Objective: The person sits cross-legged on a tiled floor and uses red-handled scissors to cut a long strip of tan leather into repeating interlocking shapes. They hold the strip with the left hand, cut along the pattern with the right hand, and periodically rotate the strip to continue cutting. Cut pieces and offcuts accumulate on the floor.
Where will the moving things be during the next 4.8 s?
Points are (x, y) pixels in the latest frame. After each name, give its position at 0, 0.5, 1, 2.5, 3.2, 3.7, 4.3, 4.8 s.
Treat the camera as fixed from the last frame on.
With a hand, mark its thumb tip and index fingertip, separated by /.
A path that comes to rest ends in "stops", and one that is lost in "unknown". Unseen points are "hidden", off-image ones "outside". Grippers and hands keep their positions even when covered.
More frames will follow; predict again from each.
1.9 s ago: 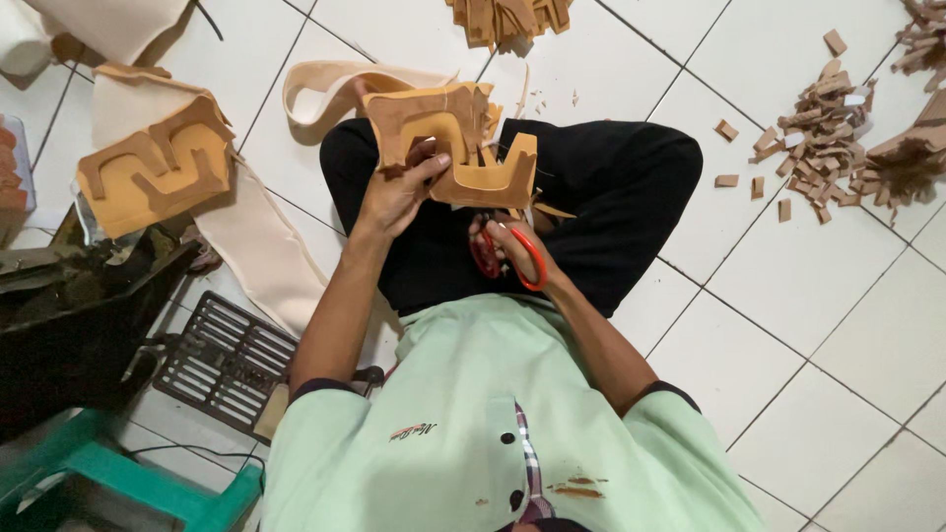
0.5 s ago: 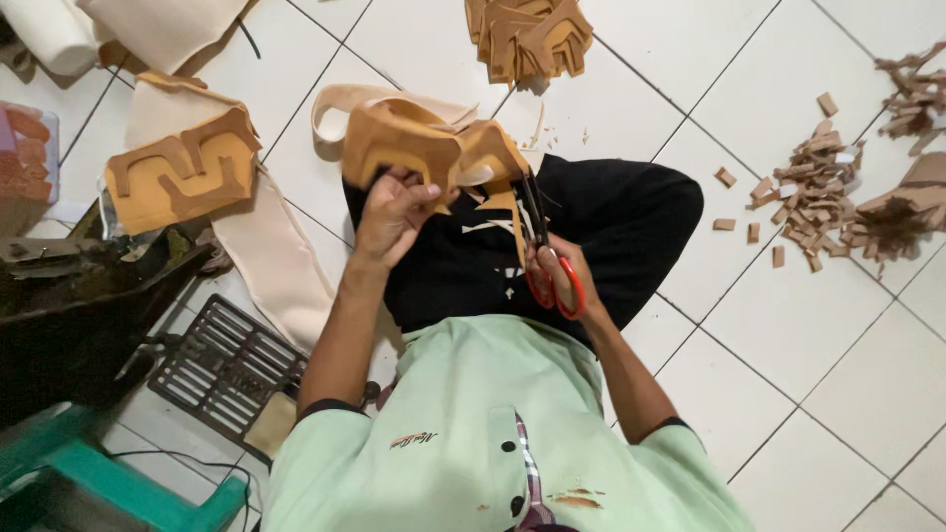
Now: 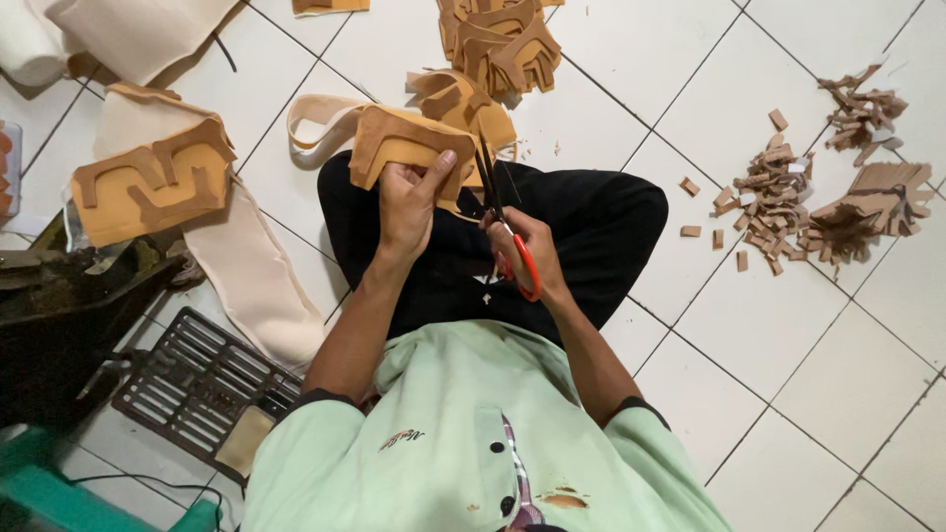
red-handled scissors: (498, 225) (508, 240) (510, 249) (514, 249) (521, 254) (521, 248) (540, 244) (552, 282)
long tan leather strip: (396, 106) (396, 106) (396, 106) (396, 106) (396, 106) (396, 106) (396, 106) (411, 121)
U-shaped tan leather piece: (411, 148) (418, 144) (412, 143) (439, 142) (467, 183) (483, 208) (465, 195) (486, 40)
left hand: (446, 155)/(444, 135) (455, 192)/(449, 139) (456, 181)/(446, 136) (464, 195)/(465, 165) (482, 197)/(485, 181) (478, 180)/(479, 157) (463, 165)/(463, 134) (447, 105)/(435, 101)
right hand: (493, 222)/(485, 230) (507, 242)/(491, 244) (535, 245)/(492, 269) (514, 258)/(496, 258) (514, 252)/(501, 266) (515, 239)/(498, 247) (540, 241)/(526, 266) (557, 276)/(534, 292)

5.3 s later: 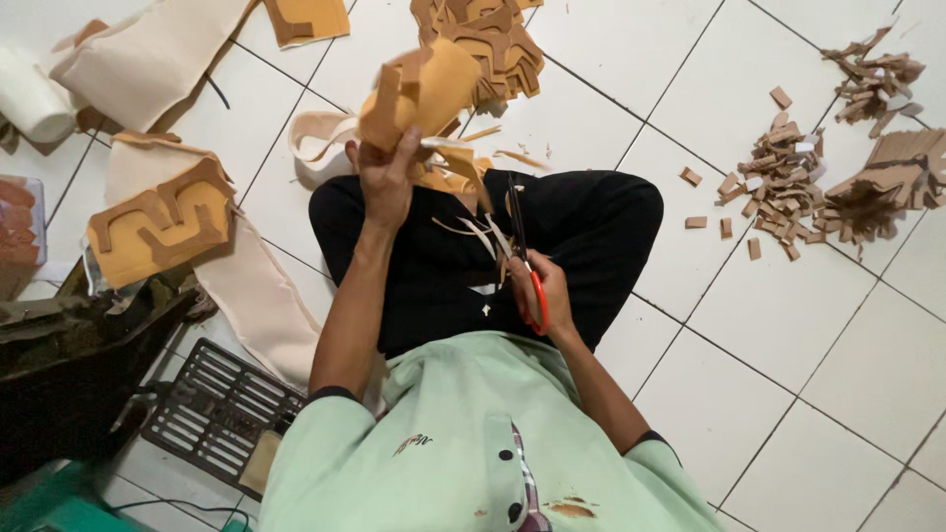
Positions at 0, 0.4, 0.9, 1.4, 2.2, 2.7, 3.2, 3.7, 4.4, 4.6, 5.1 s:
red-handled scissors: (523, 260) (504, 220) (548, 246) (514, 269) (528, 227) (508, 248) (512, 268) (524, 284) (515, 279) (512, 276) (516, 259)
long tan leather strip: (414, 111) (401, 142) (404, 133) (368, 108) (398, 125) (413, 163) (407, 161) (418, 180) (413, 166) (414, 166) (415, 150)
left hand: (409, 130)/(403, 110) (428, 171)/(439, 161) (385, 144)/(382, 127) (370, 130)/(379, 110) (412, 155)/(411, 139) (428, 205)/(422, 156) (431, 199)/(429, 170) (441, 216)/(448, 219) (431, 189)/(456, 184) (433, 185)/(451, 185) (471, 185)/(461, 150)
right hand: (513, 259)/(507, 270) (484, 219)/(499, 188) (528, 237)/(526, 246) (507, 258)/(493, 260) (532, 226)/(510, 245) (510, 256)/(493, 260) (507, 274)/(500, 281) (515, 300)/(528, 298) (497, 268)/(508, 296) (499, 274)/(512, 298) (504, 252)/(495, 258)

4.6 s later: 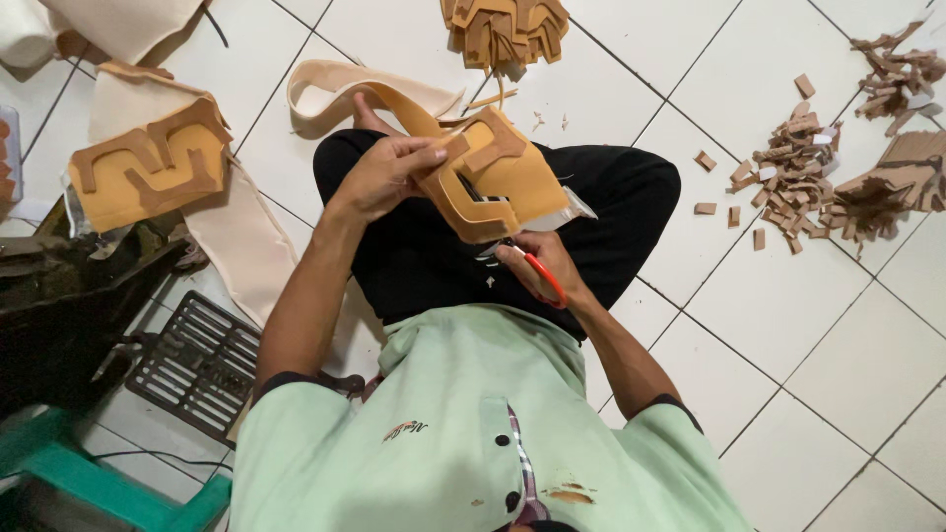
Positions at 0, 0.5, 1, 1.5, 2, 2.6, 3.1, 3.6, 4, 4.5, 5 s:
red-handled scissors: (514, 250) (519, 233) (528, 239) (552, 252) (551, 254) (516, 244) (514, 244) (551, 229) (508, 219) (521, 221) (526, 242)
long tan leather strip: (426, 126) (428, 108) (440, 126) (420, 98) (418, 98) (434, 126) (434, 130) (413, 114) stops
U-shaped tan leather piece: hidden hidden hidden hidden hidden hidden hidden (390, 110) (408, 135) (421, 139) (451, 144)
left hand: (440, 149)/(458, 151) (480, 152)/(472, 115) (505, 172)/(494, 136) (447, 146)/(456, 106) (439, 133)/(435, 99) (460, 184)/(477, 140) (462, 201)/(477, 141) (420, 146)/(416, 126) (440, 142)/(440, 131) (463, 164)/(463, 146) (475, 185)/(479, 160)
right hand: (502, 247)/(512, 272) (509, 225)/(499, 231) (516, 224)/(510, 227) (555, 261)/(538, 270) (556, 241)/(531, 259) (519, 242)/(502, 260) (526, 236)/(495, 254) (551, 218)/(532, 236) (501, 220)/(493, 224) (516, 224)/(507, 239) (517, 246)/(513, 258)

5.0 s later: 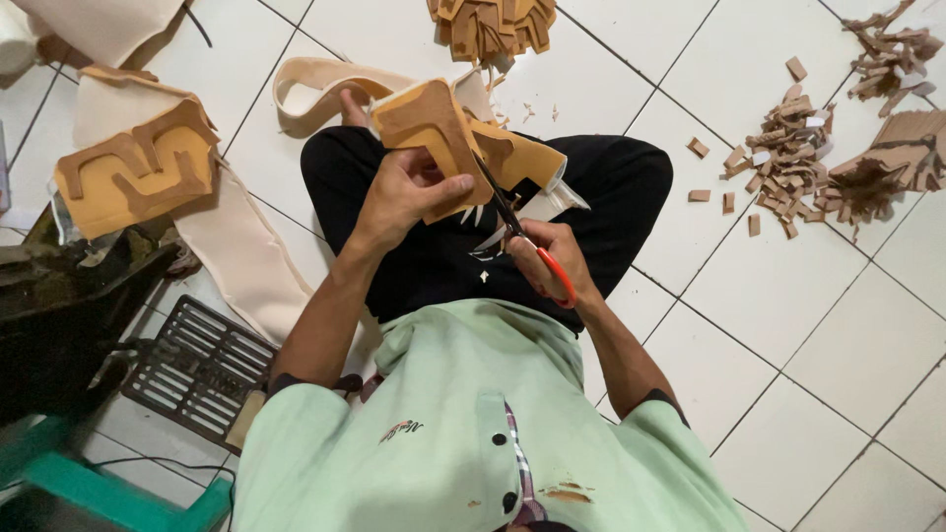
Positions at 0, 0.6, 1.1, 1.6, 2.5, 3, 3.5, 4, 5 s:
red-handled scissors: (520, 235) (518, 232) (517, 225) (522, 232) (534, 217) (518, 207) (522, 196) (550, 186) (497, 208)
U-shaped tan leather piece: (440, 139) (460, 163) (479, 190) (452, 198) (466, 159) (461, 178) (454, 155) (462, 166) (417, 172)
left hand: (467, 180)/(470, 154) (475, 177)/(481, 159) (472, 168)/(477, 154) (461, 178)/(461, 165) (442, 150)/(428, 143) (453, 165)/(443, 171) (444, 145)/(445, 137) (468, 166)/(460, 150) (453, 167)/(445, 137)
right hand: (511, 239)/(508, 252) (508, 229)/(503, 247) (504, 220)/(492, 216) (521, 236)/(508, 244) (544, 223)/(513, 234) (494, 228)/(527, 196) (494, 221)/(530, 187) (514, 199)/(529, 187) (499, 215)/(484, 229)

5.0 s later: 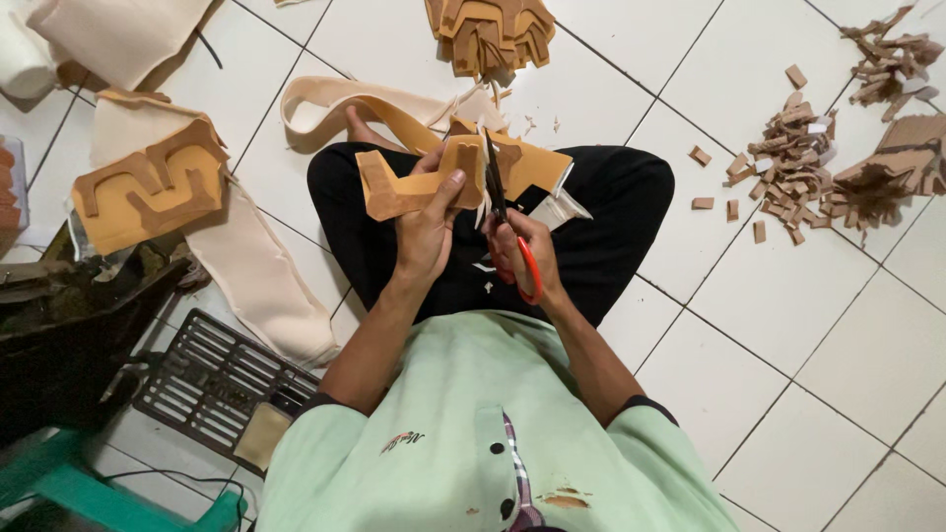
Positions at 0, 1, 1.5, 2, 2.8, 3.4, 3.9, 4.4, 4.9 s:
red-handled scissors: (501, 219) (550, 258) (533, 237) (532, 240) (589, 179) (522, 253) (515, 241) (520, 237) (536, 229)
long tan leather strip: (406, 124) (413, 136) (401, 115) (401, 115) (415, 128) (383, 107) (393, 114) (403, 118) (354, 102)
U-shaped tan leather piece: (421, 185) (496, 16) stops
left hand: (456, 179)/(448, 150) (494, 174)/(499, 139) (489, 163)/(481, 153) (498, 193)/(502, 169) (510, 225)/(500, 198) (468, 162)/(459, 121) (481, 180)/(485, 130) (495, 202)/(509, 146) (401, 97)/(379, 89)
right hand: (502, 225)/(488, 240) (545, 256)/(534, 275) (521, 243)/(519, 231) (520, 250)/(521, 249) (546, 196)/(560, 185) (514, 256)/(506, 258) (505, 246)/(502, 255) (513, 240)/(506, 257) (530, 226)/(518, 242)

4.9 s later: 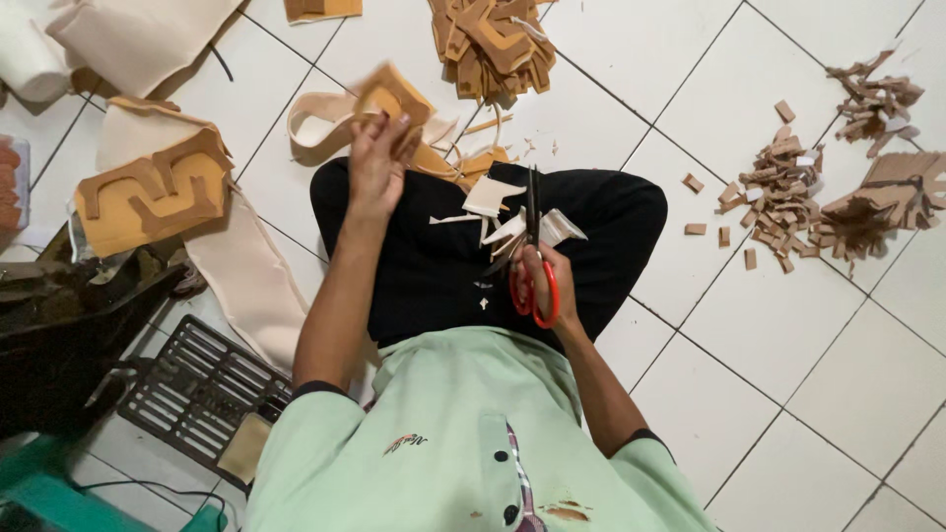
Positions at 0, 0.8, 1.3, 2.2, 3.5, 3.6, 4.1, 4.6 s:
red-handled scissors: (532, 248) (526, 238) (518, 255) (519, 244) (540, 242) (555, 238) (540, 268) (565, 195)
U-shaped tan leather piece: (392, 103) (435, 135) (449, 157) (485, 212) (472, 159) (482, 67) (492, 45) (492, 45)
U-shaped tan leather piece: (451, 163) (451, 163) (451, 163) (451, 163) (451, 163) (451, 163) (462, 155) (491, 186)
left hand: (405, 115)/(384, 107) (464, 184)/(453, 159) (459, 178)/(458, 158) (475, 185)/(475, 167) (469, 138)/(460, 105) (461, 59)/(432, 40) (460, 135)/(462, 131) (428, 177)/(440, 161)
right hand: (526, 245)/(515, 261) (522, 243)/(504, 249) (512, 262)/(504, 273) (515, 243)/(499, 249) (539, 238)/(526, 262) (557, 233)/(535, 254) (538, 263)/(523, 280) (526, 202)/(541, 192)

